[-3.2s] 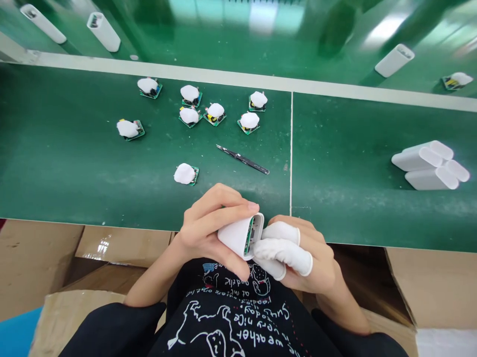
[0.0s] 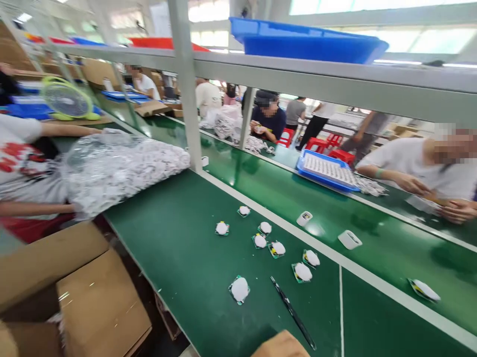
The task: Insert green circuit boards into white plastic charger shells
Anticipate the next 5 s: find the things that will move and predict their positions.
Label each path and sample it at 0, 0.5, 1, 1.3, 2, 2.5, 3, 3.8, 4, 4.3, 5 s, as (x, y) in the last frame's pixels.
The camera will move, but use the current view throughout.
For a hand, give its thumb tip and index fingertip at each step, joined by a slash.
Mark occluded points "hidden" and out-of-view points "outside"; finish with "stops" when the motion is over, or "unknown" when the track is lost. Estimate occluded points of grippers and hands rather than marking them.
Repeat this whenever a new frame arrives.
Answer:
white plastic charger shell: hidden outside outside (293, 325) outside outside outside outside outside outside outside
green circuit board: (424, 291) (424, 291) (397, 271) (351, 303) (369, 334) outside outside outside outside outside outside

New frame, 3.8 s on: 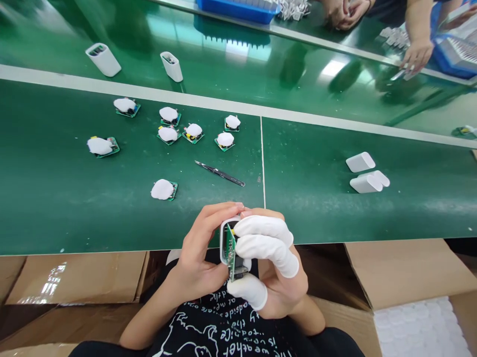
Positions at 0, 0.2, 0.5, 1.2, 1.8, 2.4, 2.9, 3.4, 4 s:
white plastic charger shell: (232, 242) (233, 239) (238, 234) (238, 226) (237, 227) (234, 223) (232, 223) (228, 218) (235, 222)
green circuit board: (235, 254) (236, 246) (237, 238) (229, 227) (224, 228) (223, 222) (225, 222) (233, 227) (241, 228)
left hand: (238, 243)/(242, 210) (242, 240)/(243, 209) (243, 235)/(243, 213) (239, 226)/(228, 205) (232, 224)/(227, 209) (234, 222)/(223, 207) (234, 218)/(228, 206) (235, 219)/(240, 212) (233, 226)/(249, 213)
right hand: (226, 284)/(232, 253) (228, 271)/(229, 238) (235, 265)/(244, 197) (230, 238)/(243, 215) (230, 240)/(232, 214) (226, 237)/(238, 214) (246, 225)/(235, 217) (241, 225)/(233, 221) (250, 223)/(238, 221)

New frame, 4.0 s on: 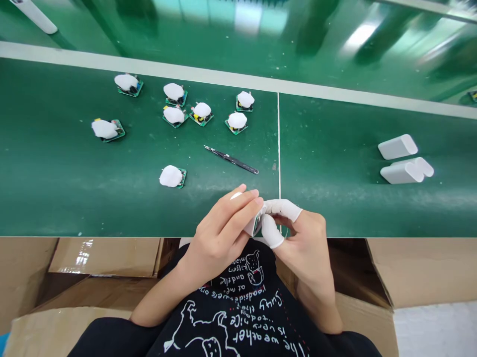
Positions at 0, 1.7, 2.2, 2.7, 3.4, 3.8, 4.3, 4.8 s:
white plastic charger shell: (248, 213) (156, 35) stops
white plastic charger shell: (397, 147) (397, 147) (391, 140) (177, 248) (91, 244) (187, 234) (214, 246) (220, 247)
green circuit board: (172, 177) (172, 177) (172, 177) (172, 177) (178, 190) (210, 227) (219, 270) (227, 265)
right hand: (265, 216)/(252, 213) (318, 86)/(327, 84) (383, 144)/(384, 140) (190, 251)/(194, 253) (177, 196)/(167, 186) (210, 248)/(211, 211) (233, 302)/(211, 263) (236, 296)/(221, 258)

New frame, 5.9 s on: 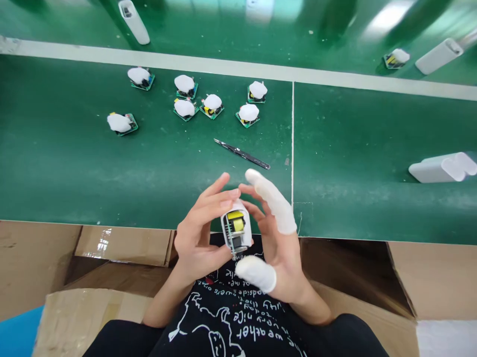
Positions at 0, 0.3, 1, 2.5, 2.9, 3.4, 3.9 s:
white plastic charger shell: (236, 224) (248, 225) (249, 220) (237, 221) (228, 214) (238, 219) (236, 221)
green circuit board: (238, 231) (244, 224) (251, 221) (239, 220) (232, 213) (243, 219) (242, 219)
left hand: (248, 232)/(235, 204) (253, 231)/(244, 206) (240, 216)/(254, 202) (238, 221)/(242, 203) (226, 215)/(231, 195) (232, 221)/(241, 202) (230, 221)/(238, 202)
right hand: (231, 260)/(249, 188) (234, 234)/(238, 190) (260, 211)/(246, 206) (240, 220)/(234, 211) (237, 206)/(220, 203) (247, 205)/(233, 204) (246, 211)/(236, 201)

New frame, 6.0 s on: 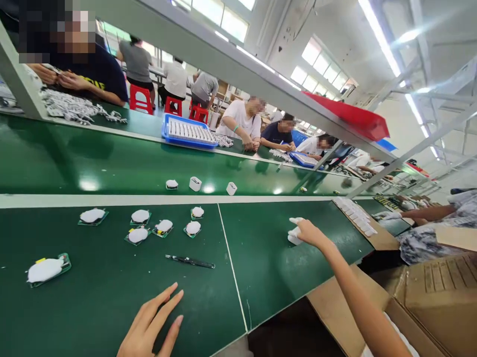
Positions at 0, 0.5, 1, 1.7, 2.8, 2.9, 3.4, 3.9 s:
white plastic charger shell: (295, 236) (217, 265) (125, 332) (171, 317) (249, 330) (233, 321) (225, 326) (223, 321)
green circuit board: (172, 184) (172, 184) (156, 186) (242, 253) (252, 279) (259, 301) outside outside
right hand: (284, 224)/(287, 221) (217, 263)/(213, 252) (138, 192)/(140, 185) (239, 257)/(234, 248) (265, 285)/(260, 258) (267, 301)/(259, 270) outside/(238, 324) outside/(229, 325)

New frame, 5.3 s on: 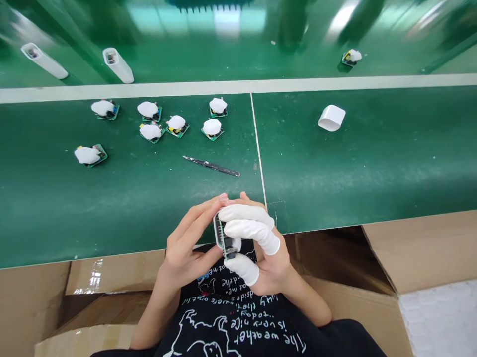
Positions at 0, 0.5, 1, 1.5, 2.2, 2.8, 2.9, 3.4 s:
white plastic charger shell: (226, 231) (225, 227) (225, 230) (219, 226) (220, 232) (214, 229) (214, 221) (222, 230)
green circuit board: (226, 237) (226, 231) (224, 237) (219, 228) (219, 235) (215, 232) (217, 224) (226, 231)
left hand: (226, 235)/(220, 204) (228, 236)/(216, 205) (229, 240)/(219, 216) (227, 226)/(209, 201) (221, 226)/(210, 205) (215, 224)/(203, 207) (217, 221)/(206, 204) (227, 226)/(222, 209)
right hand: (225, 258)/(221, 236) (213, 268)/(228, 205) (213, 264)/(220, 201) (211, 243)/(219, 205) (216, 246)/(224, 217) (216, 238)/(213, 218) (215, 232)/(207, 213) (236, 226)/(221, 222)

